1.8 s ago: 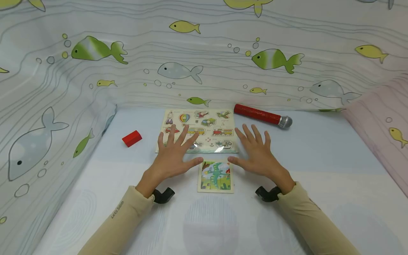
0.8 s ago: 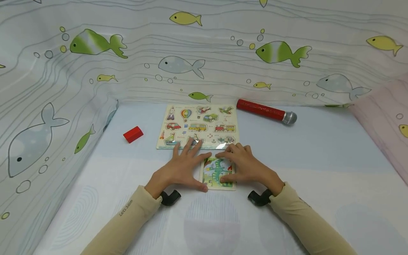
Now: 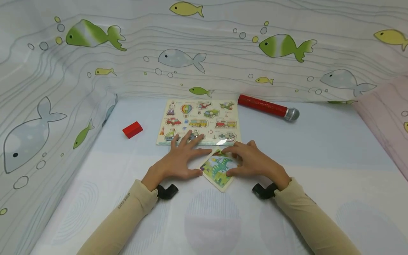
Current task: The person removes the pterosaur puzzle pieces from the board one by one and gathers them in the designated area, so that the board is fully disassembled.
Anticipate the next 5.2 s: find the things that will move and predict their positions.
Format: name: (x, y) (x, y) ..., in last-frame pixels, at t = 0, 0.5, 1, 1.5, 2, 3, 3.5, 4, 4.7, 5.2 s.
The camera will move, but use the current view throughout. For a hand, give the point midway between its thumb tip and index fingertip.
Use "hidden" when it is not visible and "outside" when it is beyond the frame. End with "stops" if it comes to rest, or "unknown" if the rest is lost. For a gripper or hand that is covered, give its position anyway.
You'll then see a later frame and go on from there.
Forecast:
left hand: (203, 161) (207, 164) (208, 165) stops

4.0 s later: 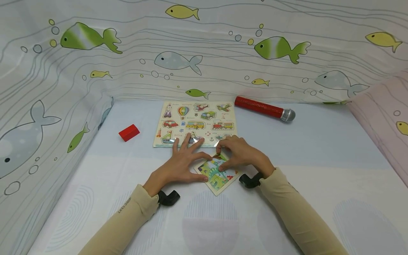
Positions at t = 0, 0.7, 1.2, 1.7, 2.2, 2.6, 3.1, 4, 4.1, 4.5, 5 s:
brown and green puzzle piece: (218, 157) (219, 158) (219, 157) (216, 157) (217, 158) (216, 158) (215, 159) (215, 156) (216, 154) (232, 142) (249, 131)
right hand: (215, 164) (216, 162) (216, 163) (213, 159) (214, 159) (213, 160) (213, 157) (211, 155) (212, 153) (229, 138) (245, 129)

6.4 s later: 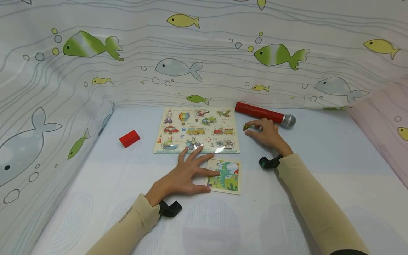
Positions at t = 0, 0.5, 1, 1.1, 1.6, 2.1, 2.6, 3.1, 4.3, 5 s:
right hand: (243, 129) (244, 128) (243, 132) (240, 135) (223, 162) (219, 164) stops

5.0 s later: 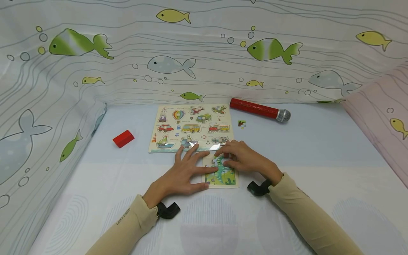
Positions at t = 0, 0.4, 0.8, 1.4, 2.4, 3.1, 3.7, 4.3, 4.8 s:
teal and light blue puzzle piece: (220, 160) (219, 160) (221, 158) (241, 139) (255, 126) stops
right hand: (216, 161) (215, 160) (217, 156) (239, 137) (254, 124) stops

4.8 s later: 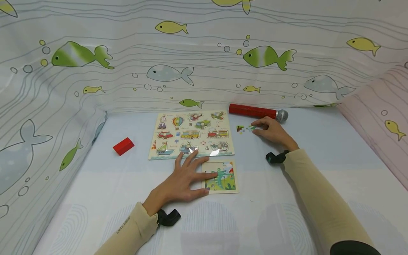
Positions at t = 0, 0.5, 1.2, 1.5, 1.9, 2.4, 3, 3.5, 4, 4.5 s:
pale blue puzzle piece with red spot: (229, 166) (229, 166) (229, 166) (229, 166) (228, 168) (228, 168) (228, 168) (228, 166) (229, 166) (234, 156)
right hand: (250, 128) (254, 127) (230, 154) (224, 169) (222, 173) (222, 174) (222, 170) (223, 168) (223, 167) (229, 157)

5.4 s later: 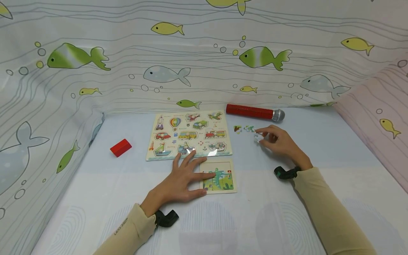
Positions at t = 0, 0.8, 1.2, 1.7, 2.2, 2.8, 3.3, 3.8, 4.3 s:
pale blue puzzle piece with red spot: (259, 137) (263, 132) (263, 130) stops
right hand: (256, 137) (261, 132) (262, 130) (260, 128) (258, 129) (258, 128) (262, 123) (231, 143) (211, 171)

